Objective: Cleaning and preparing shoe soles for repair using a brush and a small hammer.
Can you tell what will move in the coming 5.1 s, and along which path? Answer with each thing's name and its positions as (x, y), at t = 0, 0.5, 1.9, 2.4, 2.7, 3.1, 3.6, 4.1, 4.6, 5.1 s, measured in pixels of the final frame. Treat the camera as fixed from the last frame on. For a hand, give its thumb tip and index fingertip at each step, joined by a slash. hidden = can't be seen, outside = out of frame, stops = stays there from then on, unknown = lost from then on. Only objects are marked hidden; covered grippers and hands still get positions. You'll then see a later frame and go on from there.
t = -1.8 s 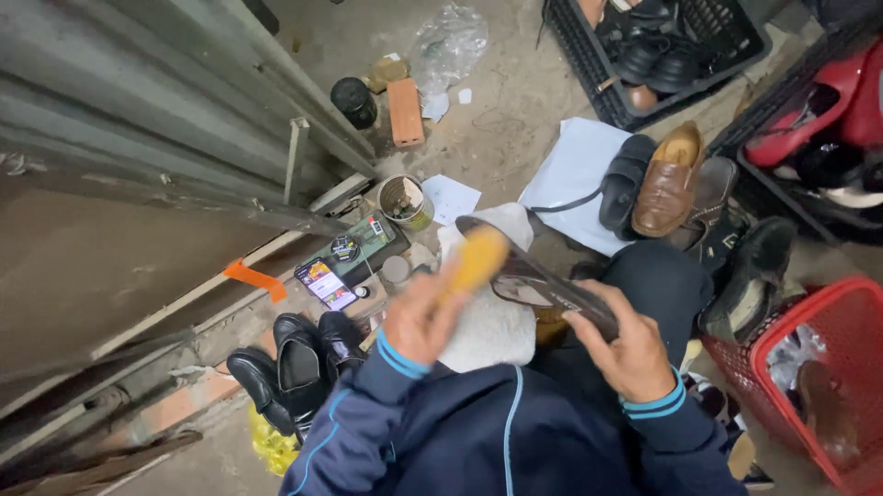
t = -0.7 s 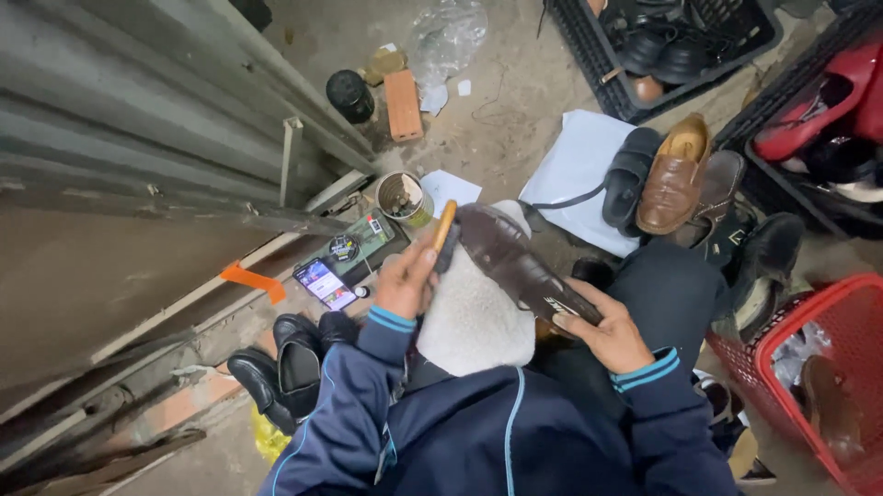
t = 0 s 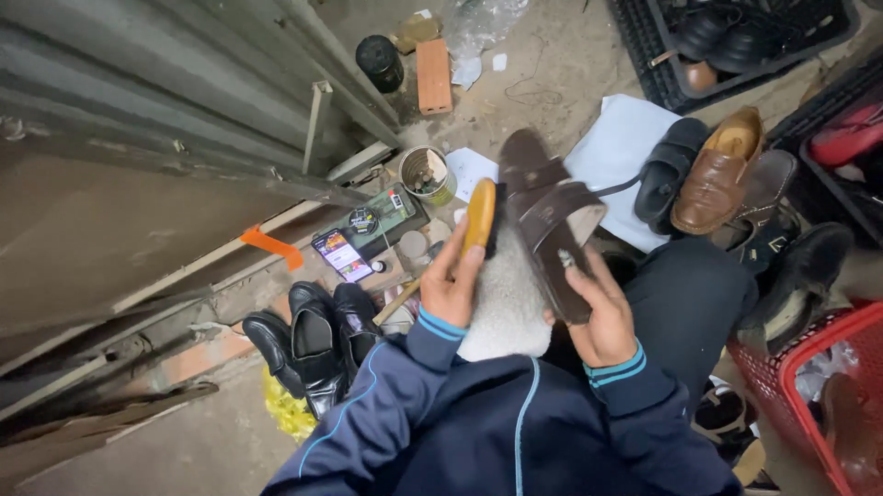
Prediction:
yellow wooden shoe brush: (480, 220) (527, 297) (522, 297) (541, 300) (571, 264) (588, 249) (588, 243) (575, 291) (500, 277) (510, 232)
dark brown Nike slide sandal: (550, 223) (557, 216) (550, 257) (620, 263) (593, 273) (613, 271) (623, 264) (650, 256) (716, 251) (561, 327)
left hand: (479, 248)/(465, 218) (518, 328)/(514, 286) (514, 316)/(518, 278) (520, 334)/(518, 300) (552, 316)/(551, 295) (555, 309)/(548, 323) (552, 304)/(530, 332) (545, 325)/(525, 356) (465, 329)/(456, 357) (492, 274)/(480, 227)
right hand: (567, 262)/(566, 231) (576, 255)/(571, 229) (602, 239)/(551, 212) (671, 243)/(599, 209) (625, 261)/(593, 216) (650, 266)/(620, 217) (668, 253)/(633, 205) (708, 230)/(642, 198) (812, 229)/(714, 177) (570, 267)/(521, 278)

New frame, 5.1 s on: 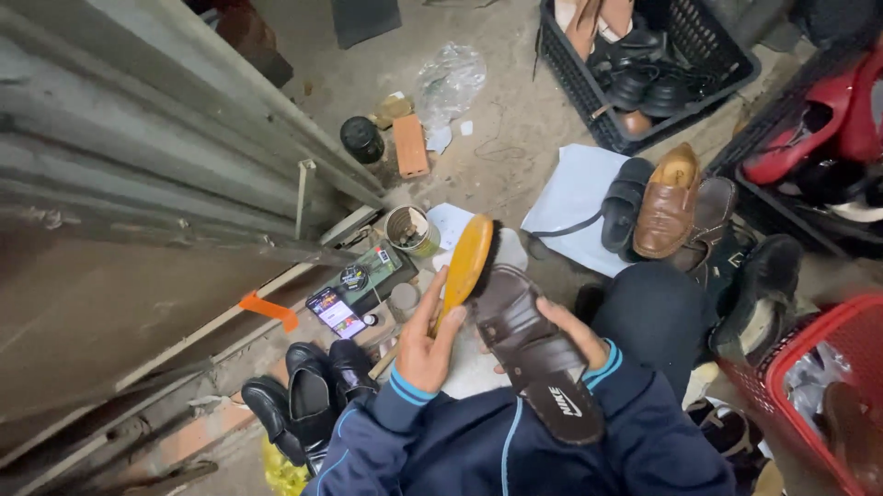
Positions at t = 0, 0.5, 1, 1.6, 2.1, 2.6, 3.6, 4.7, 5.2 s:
yellow wooden shoe brush: (466, 266) (460, 285) (463, 279) (439, 274) (512, 345) (461, 310) (435, 264) (449, 274) (456, 265)
dark brown Nike slide sandal: (531, 350) (534, 354) (520, 336) (517, 324) (492, 305) (503, 313) (520, 302) (522, 306) (529, 274)
left hand: (455, 305)/(440, 265) (438, 323)/(437, 296) (448, 309)/(437, 274) (426, 316)/(409, 273) (490, 373)/(493, 326) (442, 341)/(444, 293) (430, 290)/(418, 258) (442, 295)/(434, 265) (448, 291)/(438, 265)
right hand: (530, 292)/(490, 309) (513, 299)/(485, 328) (483, 276)/(484, 270) (555, 385)/(554, 342) (543, 343)/(543, 317) (545, 346)/(542, 319) (566, 335)/(564, 316) (555, 353)/(556, 316) (559, 320)/(555, 295)

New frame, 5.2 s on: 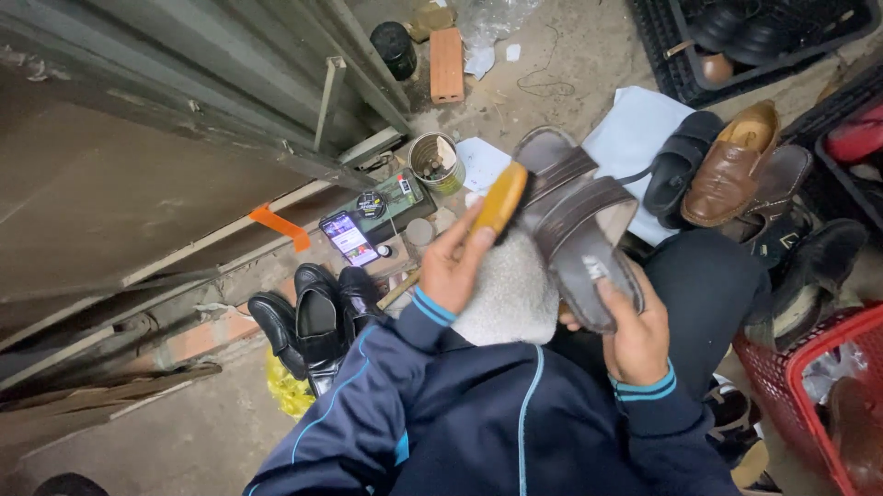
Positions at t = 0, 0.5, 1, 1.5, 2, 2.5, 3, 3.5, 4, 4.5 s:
yellow wooden shoe brush: (499, 204) (567, 231) (588, 255) (593, 269) (582, 270) (577, 253) (616, 292) (613, 277) (605, 288) (591, 283)
dark brown Nike slide sandal: (578, 226) (615, 207) (604, 206) (610, 209) (644, 191) (634, 193) (718, 250) (684, 243) (729, 243) (667, 228)
left hand: (487, 231)/(479, 201) (551, 268)/(542, 231) (570, 284)/(570, 264) (572, 299)/(568, 262) (564, 297)/(567, 252) (566, 278)/(564, 225) (591, 323)/(598, 272) (616, 305)/(602, 247) (589, 323)/(565, 292) (581, 320)/(563, 284)
right hand: (603, 280)/(601, 254) (640, 262)/(634, 238) (633, 267)/(625, 232) (632, 264)/(645, 235) (636, 267)/(671, 234) (571, 307)/(626, 257) (753, 323)/(666, 222) (647, 296)/(649, 246) (695, 289)/(690, 235) (663, 252)/(643, 221)

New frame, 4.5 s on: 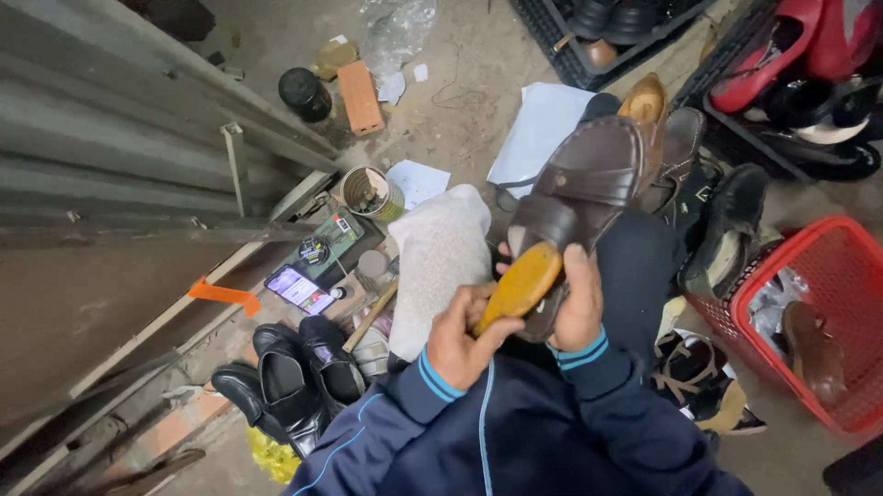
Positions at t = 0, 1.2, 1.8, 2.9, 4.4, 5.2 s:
yellow wooden shoe brush: (521, 287) (455, 280) (468, 284) (444, 323) (374, 259) (402, 249)
dark brown Nike slide sandal: (573, 220) (445, 236) (474, 239) (441, 251) (452, 252) (443, 221)
left hand: (520, 324)/(497, 294) (451, 313)/(435, 266) (464, 316)/(447, 276) (449, 355)/(419, 313) (375, 283)/(362, 255) (404, 278)/(399, 259)
right hand: (573, 245)/(553, 217) (476, 290)/(470, 257) (531, 249)/(483, 240) (482, 311)/(468, 274) (503, 275)/(508, 249) (456, 266)/(472, 235)

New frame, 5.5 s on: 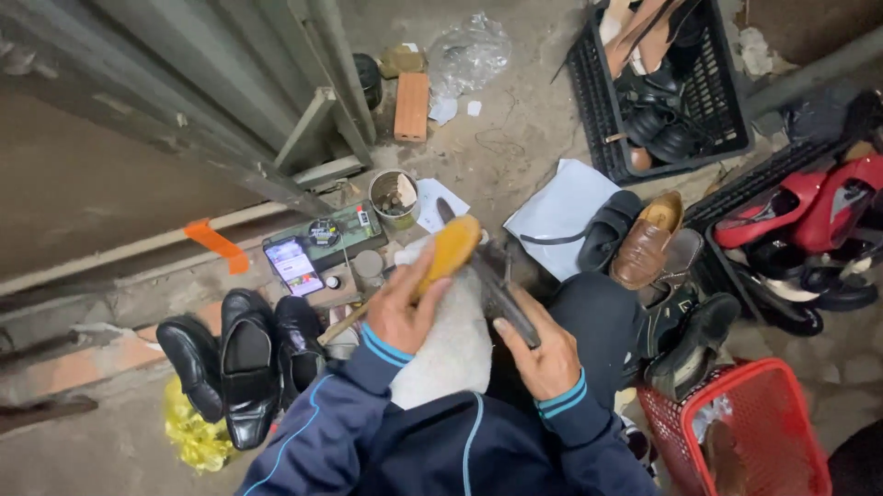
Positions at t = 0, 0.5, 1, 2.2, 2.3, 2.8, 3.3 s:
yellow wooden shoe brush: (450, 252) (418, 276) (404, 232) (451, 320) (450, 312) (435, 297) (434, 282)
dark brown Nike slide sandal: (490, 278) (468, 275) (470, 274) (475, 272) (480, 271) (665, 257) (672, 286)
left hand: (445, 285)/(429, 243) (404, 307)/(398, 268) (399, 258)/(392, 223) (437, 348)/(438, 317) (438, 340)/(438, 305) (427, 323)/(417, 290) (433, 305)/(416, 276)
right hand: (501, 324)/(509, 289) (527, 340)/(488, 299) (506, 329)/(492, 304) (504, 352)/(526, 289) (494, 350)/(510, 293) (637, 317)/(672, 295) (625, 342)/(665, 344)

